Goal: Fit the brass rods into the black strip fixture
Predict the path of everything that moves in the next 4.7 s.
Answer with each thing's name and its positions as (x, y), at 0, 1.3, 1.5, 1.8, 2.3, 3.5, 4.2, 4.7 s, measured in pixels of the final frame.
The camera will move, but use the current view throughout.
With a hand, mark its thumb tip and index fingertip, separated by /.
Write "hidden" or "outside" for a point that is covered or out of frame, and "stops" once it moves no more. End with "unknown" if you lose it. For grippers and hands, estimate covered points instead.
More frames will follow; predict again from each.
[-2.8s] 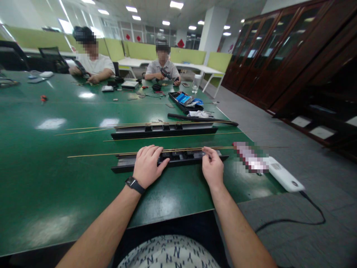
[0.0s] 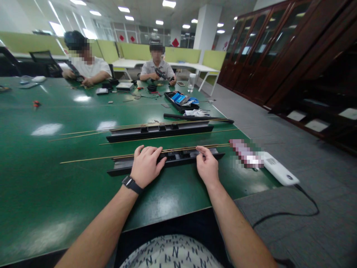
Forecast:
left hand: (165, 157)/(164, 150) (186, 156)/(184, 151) (186, 155)/(184, 150) (186, 155)/(185, 148) (188, 155)/(187, 146) (181, 157)/(179, 145) (162, 161)/(159, 147) (160, 159)/(158, 147)

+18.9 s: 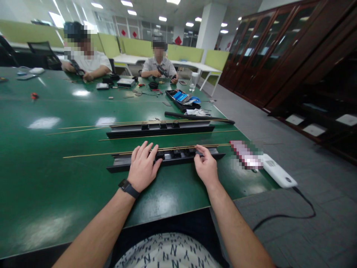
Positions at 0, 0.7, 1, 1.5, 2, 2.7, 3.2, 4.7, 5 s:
thin brass rod: (195, 147) (195, 146) (194, 147) (193, 147) (192, 146) (192, 146) (190, 147) (186, 147) (186, 148)

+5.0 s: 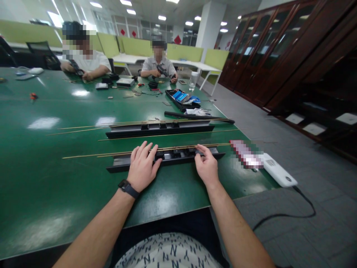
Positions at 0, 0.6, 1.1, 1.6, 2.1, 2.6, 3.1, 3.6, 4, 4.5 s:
thin brass rod: (186, 147) (184, 147) (183, 147) (181, 146) (180, 147) (180, 148) (178, 148) (178, 148) (176, 147) (174, 148)

